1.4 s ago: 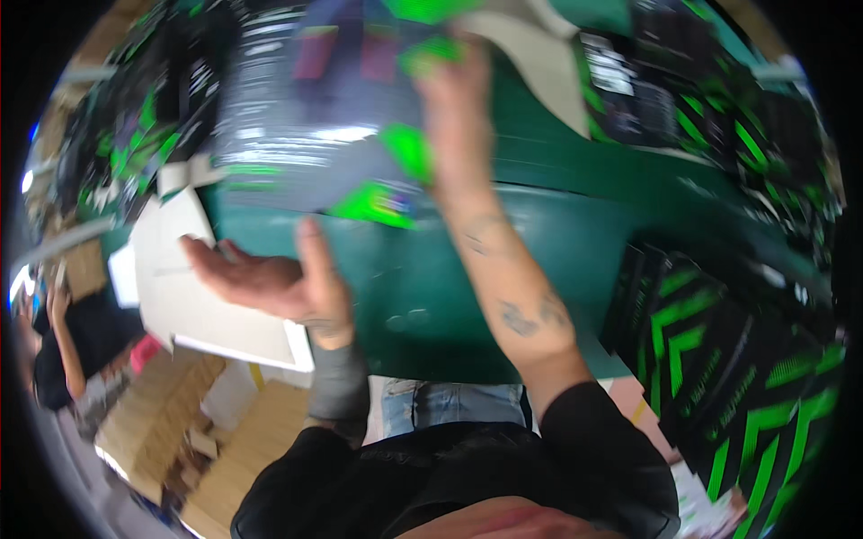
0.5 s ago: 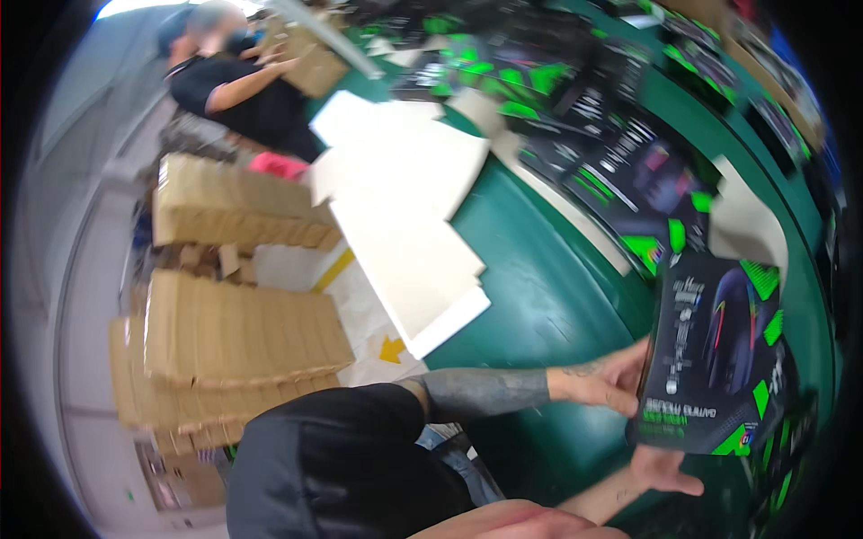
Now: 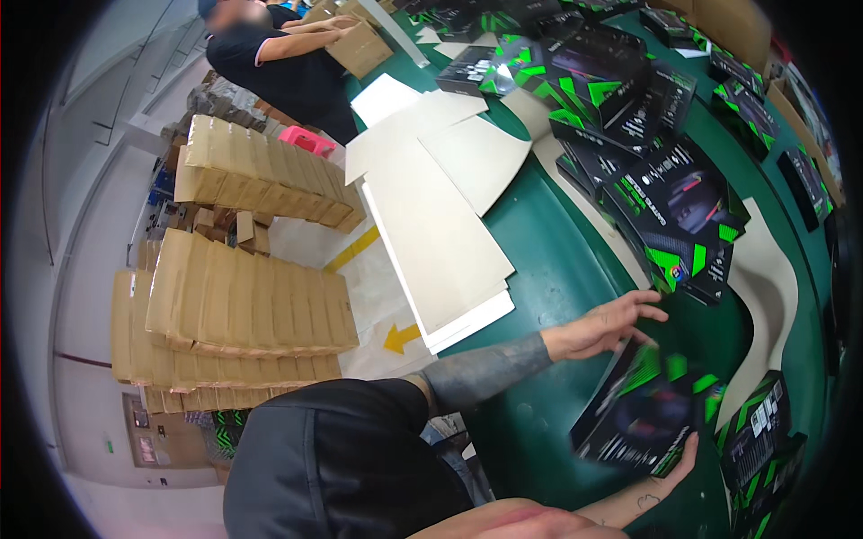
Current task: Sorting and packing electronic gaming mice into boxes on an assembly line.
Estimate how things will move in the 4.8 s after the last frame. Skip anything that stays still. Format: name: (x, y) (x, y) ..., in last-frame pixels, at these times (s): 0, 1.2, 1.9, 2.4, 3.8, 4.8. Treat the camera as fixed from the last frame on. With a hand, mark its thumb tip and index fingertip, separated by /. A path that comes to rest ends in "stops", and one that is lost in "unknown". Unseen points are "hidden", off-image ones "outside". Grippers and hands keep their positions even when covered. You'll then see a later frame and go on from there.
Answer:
black and green gaming mouse box: (647, 408) (691, 420) (694, 199) stops
black and green gaming mouse box: (755, 434) hidden (757, 407) (762, 364) (714, 429) (759, 287)
black and green gaming mouse box: (780, 461) (780, 461) (780, 461) (780, 461) hidden (747, 428)
left hand: (632, 307)/(660, 295) (581, 341)/(643, 335) (659, 411)/(678, 356) (748, 347)/(749, 296) (590, 320)/(674, 323) (693, 331)/(716, 363)
right hand: (693, 433)/(695, 411) (681, 489)/(697, 431) (739, 445)/(736, 463) (749, 411)/(746, 415) (694, 493)/(732, 465) (683, 465)/(699, 467)

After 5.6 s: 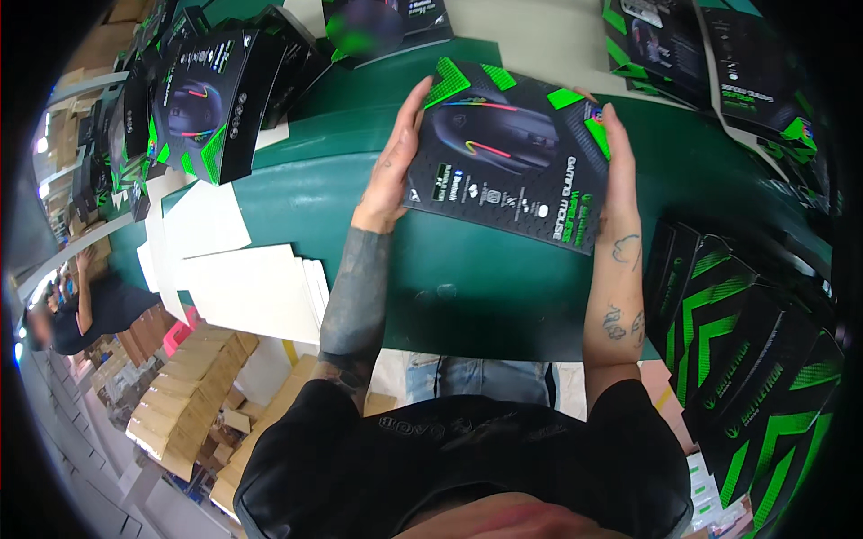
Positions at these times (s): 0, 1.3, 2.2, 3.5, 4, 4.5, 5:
black and green gaming mouse box: (510, 155) (382, 18) hidden hidden hidden hidden hidden
black and green gaming mouse box: (657, 47) (640, 34) (496, 202) (293, 17) (293, 17) hidden hidden
black and green gaming mouse box: hidden hidden (612, 60) (599, 16) (658, 17) (482, 192) (475, 190)
left hand: (406, 123)/(428, 82) (369, 114)/(363, 93) (359, 135)/(428, 110) (421, 141)/(418, 120) (410, 163)/(407, 143) (369, 153)/(398, 113) (384, 169)/(408, 115)
right hand: (616, 108)/(581, 95) (596, 70)/(614, 28) (609, 123)/(567, 126) (576, 66)/(603, 29) (675, 32)/(704, 25) (588, 102)/(535, 100) (596, 108)/(540, 102)

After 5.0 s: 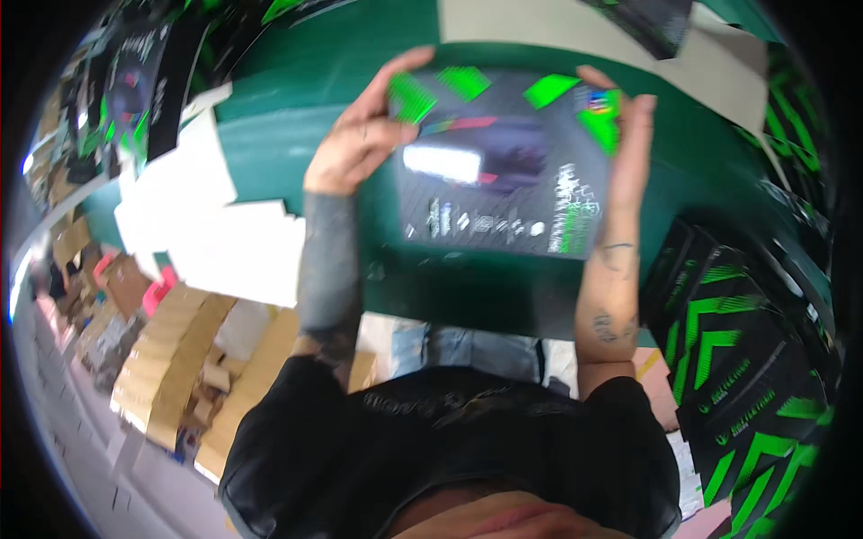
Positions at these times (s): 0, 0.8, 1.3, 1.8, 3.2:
black and green gaming mouse box: (506, 159) (533, 4) (533, 4) hidden hidden
black and green gaming mouse box: (650, 20) (642, 11) (656, 151) (545, 154) (560, 20)
left hand: (401, 122)/(432, 64) (478, 81)/(466, 55) (508, 69)/(508, 39) (429, 39)/(472, 35) (414, 293)/(436, 265)
right hand: (645, 96)/(582, 75) (639, 39)/(672, 26) (675, 210)/(661, 173) (659, 194)/(610, 171) (473, 282)/(499, 266)

